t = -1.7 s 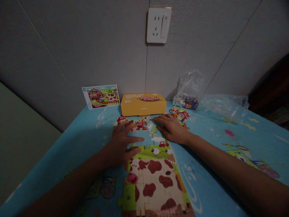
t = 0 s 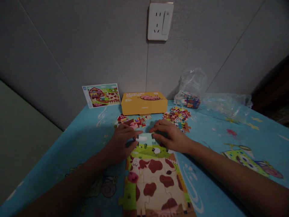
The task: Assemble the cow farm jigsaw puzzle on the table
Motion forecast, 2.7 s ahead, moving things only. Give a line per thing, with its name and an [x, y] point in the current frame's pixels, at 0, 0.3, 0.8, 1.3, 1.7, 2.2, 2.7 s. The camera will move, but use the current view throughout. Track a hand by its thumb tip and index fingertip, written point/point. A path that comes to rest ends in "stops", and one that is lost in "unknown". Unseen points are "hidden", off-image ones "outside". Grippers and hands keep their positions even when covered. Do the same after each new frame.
light blue sky puzzle piece: [145, 139] [145, 139] [139, 135] [135, 137] stops
left hand: [136, 140]/[144, 132] [136, 141]/[144, 134] [130, 137]/[136, 130] [124, 139]/[131, 132] [130, 143]/[137, 141] [129, 140]/[137, 142] [130, 140]/[138, 142]

